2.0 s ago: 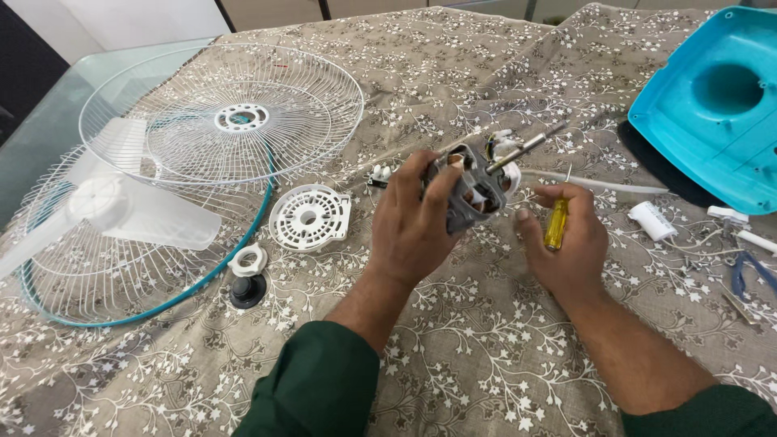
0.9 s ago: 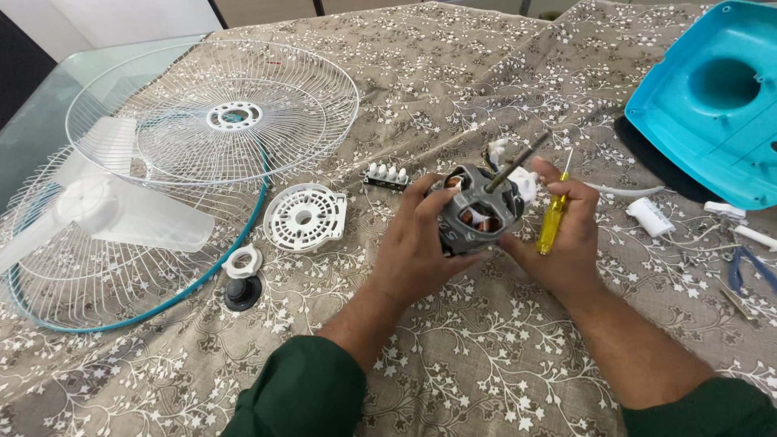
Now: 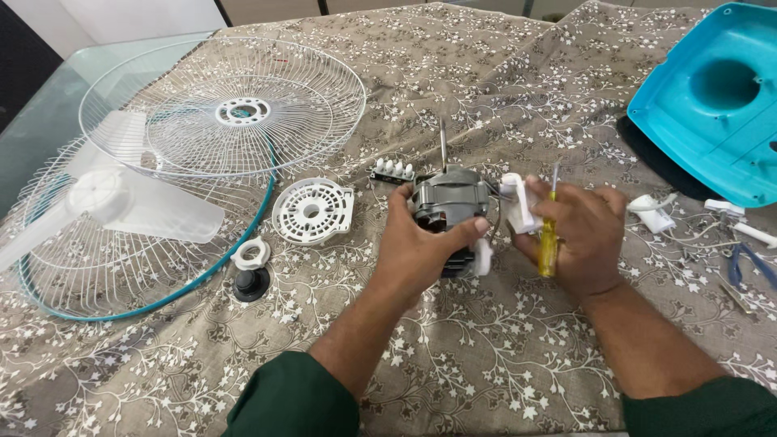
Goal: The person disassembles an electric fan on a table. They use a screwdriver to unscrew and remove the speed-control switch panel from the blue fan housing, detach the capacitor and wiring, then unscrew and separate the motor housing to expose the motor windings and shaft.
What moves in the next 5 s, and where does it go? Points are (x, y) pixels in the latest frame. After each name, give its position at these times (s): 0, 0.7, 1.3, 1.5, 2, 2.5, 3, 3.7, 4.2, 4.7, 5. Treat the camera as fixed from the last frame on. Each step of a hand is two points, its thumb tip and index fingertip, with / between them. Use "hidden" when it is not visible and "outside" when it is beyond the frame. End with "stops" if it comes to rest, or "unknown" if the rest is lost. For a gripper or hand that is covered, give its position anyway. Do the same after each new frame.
grey metal fan motor with shaft: (452, 212) (456, 231) (454, 236) (449, 242) (452, 241) (435, 228) (436, 222) (432, 224) (433, 225) (438, 239) (447, 247)
yellow-handled screwdriver: (549, 237) (544, 221) (542, 217) (512, 216) (520, 212) (529, 212) (499, 277) (479, 271) (481, 270) (491, 296) (497, 303)
white plastic motor bracket with cord: (520, 203) (512, 208) (504, 219) (490, 230) (479, 217) (464, 224) stops
left hand: (478, 226)/(420, 195) (428, 237)/(468, 244) (475, 274)/(443, 190) (463, 285)/(442, 201) (471, 279)/(437, 209) (443, 251)/(417, 204) (435, 237)/(411, 201) (433, 240)/(410, 202) (435, 240)/(412, 202) (456, 269)/(421, 205) (470, 282)/(433, 210)
right hand: (514, 225)/(543, 204) (519, 232)/(530, 201) (517, 233)/(522, 200) (512, 240)/(486, 184) (507, 218)/(498, 187) (528, 226)/(528, 193) (501, 266)/(496, 242) (489, 260)/(463, 255) (490, 261)/(468, 256) (491, 272)/(482, 274) (504, 274)/(494, 277)

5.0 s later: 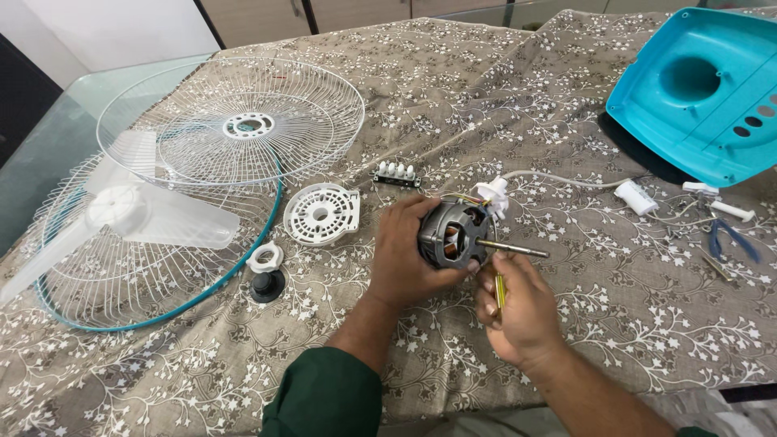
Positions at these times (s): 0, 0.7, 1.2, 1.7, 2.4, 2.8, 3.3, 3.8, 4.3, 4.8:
grey metal fan motor with shaft: (449, 234) (451, 232) (445, 229) (440, 229) (442, 234) (447, 225) (458, 194) (448, 189) (437, 191) (440, 191)
yellow-handled screwdriver: (499, 285) (516, 256) (510, 268) (548, 230) (543, 227) (548, 227) (559, 210) (545, 197) (530, 191) (527, 192)
white plastic motor bracket with cord: (492, 194) (492, 194) (492, 194) (492, 194) (484, 191) (492, 188) (506, 177) (490, 163) (476, 162) (483, 161)
left hand: (473, 266)/(434, 201) (473, 261)/(435, 200) (468, 254)/(426, 199) (415, 214)/(416, 208) (406, 194)/(458, 218) (403, 195)/(466, 230) (447, 232)/(460, 221) (445, 216)/(439, 243) (447, 212)/(430, 237) (454, 226)/(411, 180)
right hand: (503, 257)/(494, 261) (503, 253)/(510, 253) (506, 240)/(498, 251) (518, 224)/(531, 240) (498, 230)/(520, 197) (511, 220)/(535, 189) (517, 211)/(540, 183) (510, 209)/(535, 160) (506, 201)/(515, 158) (508, 202)/(517, 154)

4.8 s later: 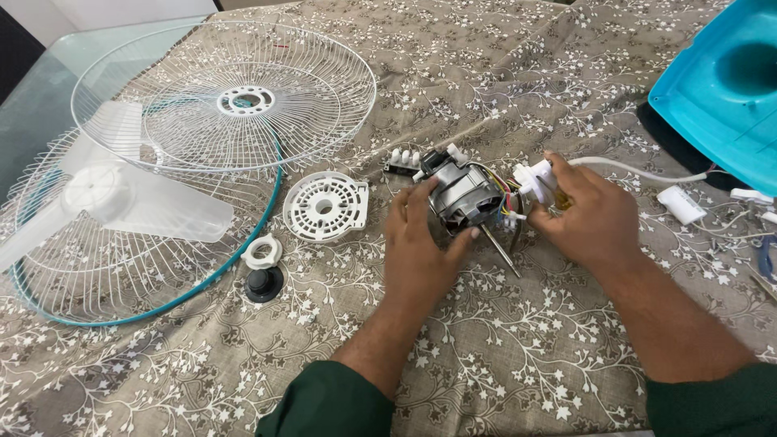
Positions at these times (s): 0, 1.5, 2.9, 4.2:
grey metal fan motor with shaft: (461, 194) (457, 196) (485, 193) (485, 193)
yellow-handled screwdriver: (557, 197) (544, 209) (509, 199) (478, 165)
white plastic motor bracket with cord: (534, 181) (526, 197) hidden (567, 203)
left hand: (474, 233)/(428, 179) (459, 233)/(425, 180) (481, 224)/(475, 198) (479, 151)/(461, 146)
right hand: (534, 206)/(548, 153) (516, 229)/(531, 169) (519, 201)/(511, 192) (523, 248)/(526, 193)

